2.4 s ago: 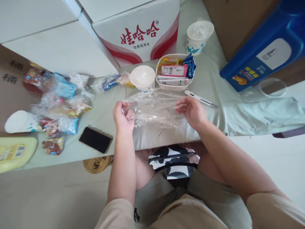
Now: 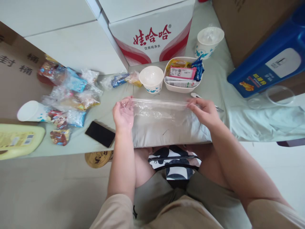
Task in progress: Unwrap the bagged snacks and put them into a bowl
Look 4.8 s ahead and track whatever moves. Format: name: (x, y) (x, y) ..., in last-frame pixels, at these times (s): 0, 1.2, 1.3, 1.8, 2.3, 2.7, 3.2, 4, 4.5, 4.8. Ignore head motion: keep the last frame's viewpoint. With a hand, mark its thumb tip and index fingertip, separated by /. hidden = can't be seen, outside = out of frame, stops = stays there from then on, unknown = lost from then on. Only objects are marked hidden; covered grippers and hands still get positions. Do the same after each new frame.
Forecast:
clear plastic wrap: (160, 109) (165, 110) (166, 109) (165, 109) (167, 111) (168, 110) (166, 106) (153, 117) (170, 136) (167, 124)
left hand: (118, 98)/(128, 101) (137, 104)/(137, 102) (141, 104)/(138, 103) (144, 109)/(141, 104) (151, 115)/(143, 93) (139, 104)/(139, 105) (136, 103)/(136, 106) (134, 102)/(131, 103) (134, 102)/(142, 97) (163, 113)/(167, 110)
right hand: (186, 105)/(190, 110) (190, 95)/(194, 101) (190, 95)/(194, 101) (191, 95)/(195, 100) (192, 95)/(196, 101) (195, 93)/(198, 100) (193, 94)/(196, 101) (186, 118)/(183, 123) (159, 138)/(164, 141) (166, 112)/(169, 115)

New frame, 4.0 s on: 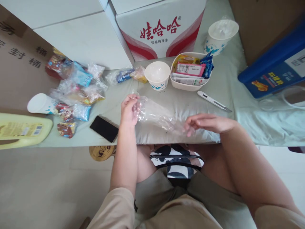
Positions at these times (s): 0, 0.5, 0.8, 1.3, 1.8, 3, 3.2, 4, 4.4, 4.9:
clear plastic wrap: (157, 114) (174, 135) (172, 122) (172, 107) (173, 115) (168, 103) (170, 103) (169, 105) (162, 101) (166, 106)
left hand: (139, 98)/(136, 99) (139, 98)/(147, 93) (168, 111)/(173, 107) (159, 109)/(157, 108) (167, 111)/(161, 106) (164, 100)/(162, 107) (163, 101)/(162, 105) (165, 103)/(165, 106) (153, 95)/(154, 100) (158, 100)/(157, 102)
right hand: (192, 116)/(188, 122) (163, 135)/(168, 139) (171, 110)/(175, 113) (185, 108)/(184, 110) (178, 109)/(184, 105) (179, 110)/(178, 107) (183, 107)/(180, 108) (179, 109)/(175, 111) (174, 120)/(171, 117) (182, 118)/(177, 119)

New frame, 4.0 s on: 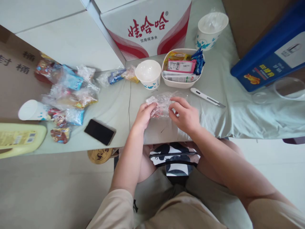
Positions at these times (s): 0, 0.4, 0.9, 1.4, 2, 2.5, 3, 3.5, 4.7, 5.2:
clear plastic wrap: (161, 105) (154, 100) (158, 106) (165, 108) (165, 109) (165, 111) (169, 101) (134, 97) hidden hidden
clear plastic wrap: (131, 73) (131, 73) (131, 73) (131, 73) (131, 73) (131, 73) (131, 73) (131, 73) (130, 75) (121, 83)
yellow snack packet: (131, 74) (131, 74) (131, 74) (131, 74) (131, 74) (131, 74) (131, 74) (131, 74) (133, 78) (122, 83)
left hand: (157, 103)/(158, 105) (144, 95)/(145, 100) (149, 100)/(149, 102) (156, 105)/(155, 102) (162, 109)/(159, 104) (153, 101)/(151, 108) (168, 103)/(164, 100) (131, 94)/(135, 102) (126, 83)/(126, 72) (123, 86)/(120, 80)
right hand: (171, 108)/(167, 110) (167, 120)/(163, 117) (174, 117)/(169, 119) (171, 111)/(173, 111) (172, 106)/(172, 104) (177, 100)/(177, 109) (169, 105)/(173, 106) (170, 100)/(171, 104) (170, 101)/(170, 105) (163, 106)/(163, 109)

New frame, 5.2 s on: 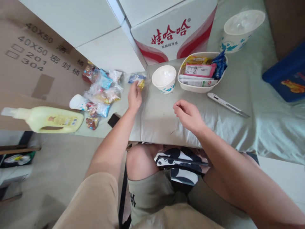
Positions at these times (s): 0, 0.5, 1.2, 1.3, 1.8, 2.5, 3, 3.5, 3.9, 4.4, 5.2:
clear plastic wrap: (141, 84) (188, 104) (173, 101) (173, 102) (176, 104) (178, 106) (182, 108) (180, 108) (184, 106) (181, 107) (180, 107)
yellow snack packet: (141, 85) (186, 108) (170, 100) (170, 101) (173, 104) (178, 106) (183, 108) (178, 107) stops
white utility knife: (227, 105) (227, 105) (223, 102) (223, 100) (202, 100) (219, 102) (230, 108) stops
left hand: (141, 87)/(140, 81) (180, 113)/(179, 101) (164, 98)/(169, 93) (166, 99)/(169, 94) (181, 112)/(174, 97) (180, 111)/(176, 99) (181, 116)/(181, 103) (162, 105)/(161, 99) (156, 104)/(157, 98) (165, 102)/(167, 103) (164, 101)/(165, 102)
right hand: (175, 108)/(174, 111) (188, 107)/(196, 98) (216, 103)/(217, 100) (215, 102)/(217, 99) (199, 96)/(203, 98) (211, 103)/(210, 92) (190, 109)/(189, 107) (199, 107)/(196, 107) (216, 100)/(213, 97) (198, 106)/(195, 105) (195, 106)/(194, 106)

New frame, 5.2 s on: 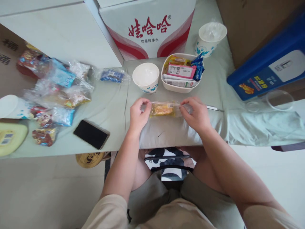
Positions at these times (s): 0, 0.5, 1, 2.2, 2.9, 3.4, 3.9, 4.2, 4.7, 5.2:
clear plastic wrap: (166, 109) (167, 111) (162, 116) (159, 112) (154, 106) (155, 124) (167, 105) (167, 116) (171, 110) (164, 111)
yellow snack packet: (163, 109) (164, 112) (167, 111) (172, 106) (176, 64) (179, 69) stops
left hand: (149, 103)/(150, 104) (155, 109)/(156, 112) (152, 117)/(157, 116) (149, 115)/(151, 102) (140, 110)/(138, 97) (141, 121)/(147, 104) (164, 111)/(164, 108) (168, 115)/(170, 113) (151, 96)/(155, 103) (142, 100)/(140, 96)
right hand: (181, 107)/(180, 107) (181, 108)/(182, 113) (180, 113)/(178, 116) (170, 113)/(168, 103) (182, 70)/(182, 57) (153, 109)/(151, 88) (173, 111)/(175, 111) (177, 107)/(177, 106) (188, 99)/(189, 100) (189, 101)/(188, 94)

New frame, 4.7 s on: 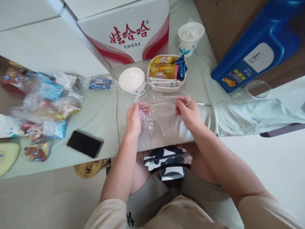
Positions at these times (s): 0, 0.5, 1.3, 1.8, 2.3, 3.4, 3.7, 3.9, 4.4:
clear plastic wrap: (160, 111) (153, 113) (153, 117) (147, 130) (156, 155) (152, 120) (153, 125) (158, 125) (159, 106)
left hand: (137, 100)/(143, 106) (131, 105)/(128, 101) (134, 123)/(139, 115) (119, 109)/(119, 116) (143, 116)/(143, 118) (142, 115)/(142, 112) (137, 107)/(141, 116) (151, 117)/(149, 118) (150, 114)/(146, 104)
right hand: (174, 99)/(176, 100) (176, 101)/(174, 94) (171, 111)/(171, 110) (174, 117)/(167, 119) (150, 144)/(156, 143) (165, 110)/(163, 108) (168, 113)/(165, 122) (164, 112)/(167, 120) (164, 112)/(167, 112)

